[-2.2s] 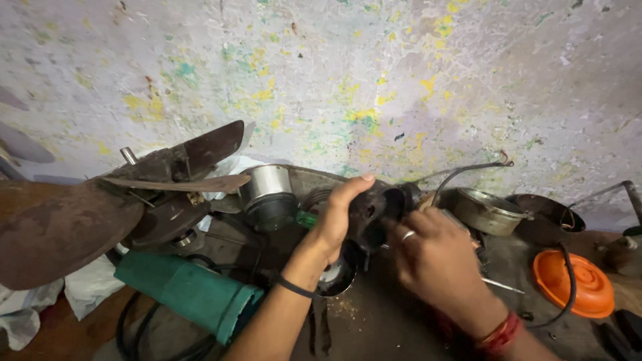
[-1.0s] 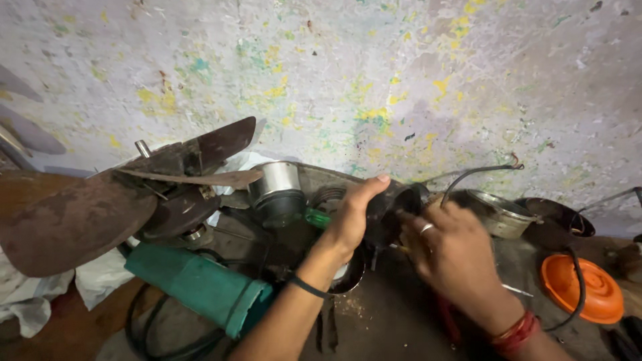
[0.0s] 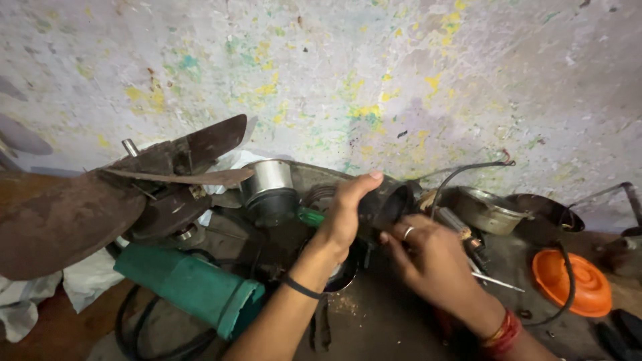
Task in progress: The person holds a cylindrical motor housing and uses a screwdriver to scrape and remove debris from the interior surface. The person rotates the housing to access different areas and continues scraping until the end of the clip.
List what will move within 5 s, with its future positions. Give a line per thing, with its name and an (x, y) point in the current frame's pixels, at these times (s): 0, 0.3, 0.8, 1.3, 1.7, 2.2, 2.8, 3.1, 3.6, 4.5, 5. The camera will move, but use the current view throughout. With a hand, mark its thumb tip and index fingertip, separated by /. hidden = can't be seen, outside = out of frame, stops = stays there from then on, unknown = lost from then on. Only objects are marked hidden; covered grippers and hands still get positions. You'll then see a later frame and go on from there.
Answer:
black cylindrical motor housing: (383, 210) (367, 196) (355, 187) (392, 223) (395, 220) (397, 228) (399, 232) (398, 231) (392, 220) (379, 207) (380, 217)
dark strip of sandpaper: hidden hidden (420, 203) (407, 212) (394, 237) (415, 209) (413, 212) (411, 213) (407, 219) (400, 230) (396, 220)
left hand: (373, 178)/(385, 191) (346, 163)/(361, 168) (325, 151)/(352, 157) (379, 181)/(394, 193) (380, 181)/(399, 199) (382, 189)/(400, 206) (389, 190)/(402, 207) (387, 192)/(403, 208) (380, 182)/(393, 198) (352, 162)/(383, 179) (376, 181)/(396, 180)
right hand: (387, 239)/(389, 240) (419, 221)/(402, 225) (442, 207)/(422, 200) (403, 220)/(403, 205) (397, 250)/(379, 225) (406, 234)/(395, 212) (405, 236)/(396, 222) (406, 233)/(398, 217) (413, 223)/(407, 213) (409, 249)/(386, 224) (393, 251)/(383, 219)

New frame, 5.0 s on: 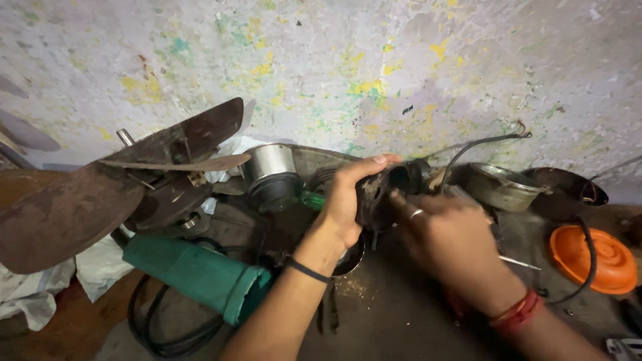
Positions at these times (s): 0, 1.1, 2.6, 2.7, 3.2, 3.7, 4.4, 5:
black cylindrical motor housing: (385, 198) (373, 196) (331, 160) (332, 161) (332, 161) (359, 177) (377, 188) (379, 189)
long screwdriver with green handle and yellow tape: (413, 232) (413, 232) (413, 232) (413, 232) (415, 209) (590, 137) (528, 183) (542, 258)
dark strip of sandpaper: (397, 200) (365, 229) (386, 276) stops
left hand: (379, 160)/(400, 158) (349, 162)/(390, 157) (294, 135)/(328, 121) (294, 135)/(328, 120) (293, 134)/(330, 118) (321, 143)/(364, 133) (346, 153)/(384, 147) (348, 157)/(383, 150)
right hand: (400, 233)/(388, 200) (375, 260)/(364, 225) (476, 164)/(470, 164) (470, 172)/(470, 165) (448, 218)/(441, 208) (542, 148)/(529, 152) (448, 191)/(469, 176) (421, 218)/(425, 217)

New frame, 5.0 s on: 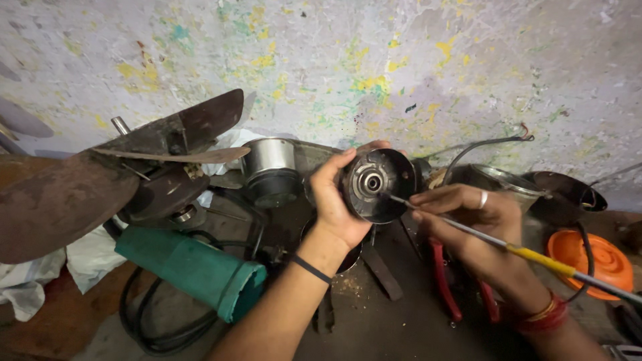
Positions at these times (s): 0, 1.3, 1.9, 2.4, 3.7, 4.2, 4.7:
black cylindrical motor housing: (379, 186) (391, 199) (393, 201) (393, 202) (391, 201) (394, 186) (396, 197)
long screwdriver with green handle and yellow tape: (542, 261) (556, 233) (558, 220) (549, 220) (547, 225) (563, 223) (569, 220)
left hand: (348, 152)/(384, 146) (368, 160)/(408, 165) (370, 162)/(408, 167) (371, 161)/(405, 168) (367, 162)/(408, 169) (362, 142)/(409, 144) (377, 147)/(419, 160)
right hand: (421, 217)/(424, 216) (432, 194)/(438, 200) (435, 189)/(448, 196) (432, 193)/(442, 199) (429, 191)/(439, 200) (443, 184)/(456, 196) (446, 184)/(459, 197)

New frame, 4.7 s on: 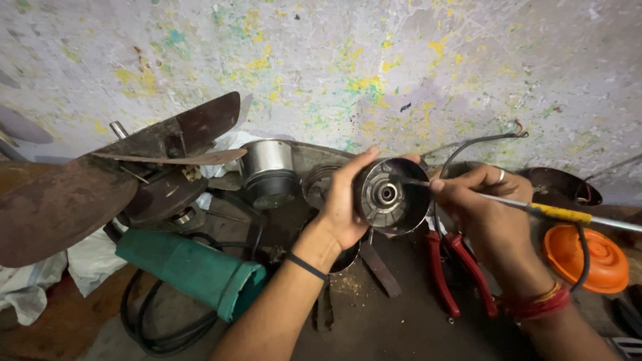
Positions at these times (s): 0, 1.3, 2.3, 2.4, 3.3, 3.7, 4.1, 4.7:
black cylindrical motor housing: (392, 196) (390, 199) (392, 197) (393, 197) (397, 203) (399, 208) stops
left hand: (372, 146)/(415, 159) (372, 153)/(410, 175) (373, 151)/(406, 176) (372, 150)/(407, 176) (380, 155)/(412, 183) (385, 159)/(414, 186) stops
right hand: (442, 182)/(454, 194) (437, 188)/(447, 191) (439, 191)/(447, 194) stops

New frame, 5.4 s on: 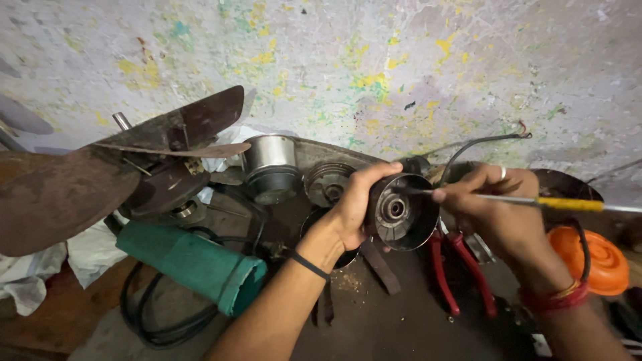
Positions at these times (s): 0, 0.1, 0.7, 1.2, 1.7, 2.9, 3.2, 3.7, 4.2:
black cylindrical motor housing: (403, 212) (402, 212) (401, 213) (400, 209) (383, 179) (376, 172) stops
long screwdriver with green handle and yellow tape: (571, 204) (562, 207) (551, 213) (559, 219) (482, 298) (522, 261) (517, 261) (517, 252) (516, 254)
left hand: (393, 162)/(418, 194) (394, 162)/(416, 193) (395, 160)/(418, 183) (390, 160)/(414, 189) (355, 145)/(378, 155) (343, 143)/(371, 142) (342, 141)/(366, 143) (339, 144)/(373, 136) (340, 145)/(378, 136)
right hand: (443, 193)/(455, 200) (438, 196)/(456, 203) (430, 209)/(441, 211) (431, 206)/(443, 209) (395, 236)/(399, 225) (415, 217)/(421, 222) (411, 218)/(420, 226) stops

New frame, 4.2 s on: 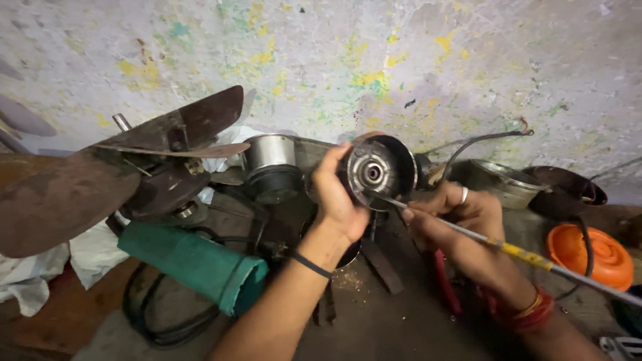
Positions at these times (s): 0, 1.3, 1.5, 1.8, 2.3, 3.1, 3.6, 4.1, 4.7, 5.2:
long screwdriver with green handle and yellow tape: (520, 253) (528, 252) (512, 258) (534, 244) (536, 242) (540, 244) (538, 248) (535, 251) (529, 261) (522, 273)
right hand: (412, 213)/(423, 223) (413, 215)/(422, 222) (407, 216)/(412, 216) (415, 212)/(423, 218) (424, 202)/(428, 206) (427, 198)/(431, 208) (429, 200)/(429, 204) (427, 205)/(430, 212) (416, 216)/(424, 220) (415, 223)/(420, 218)

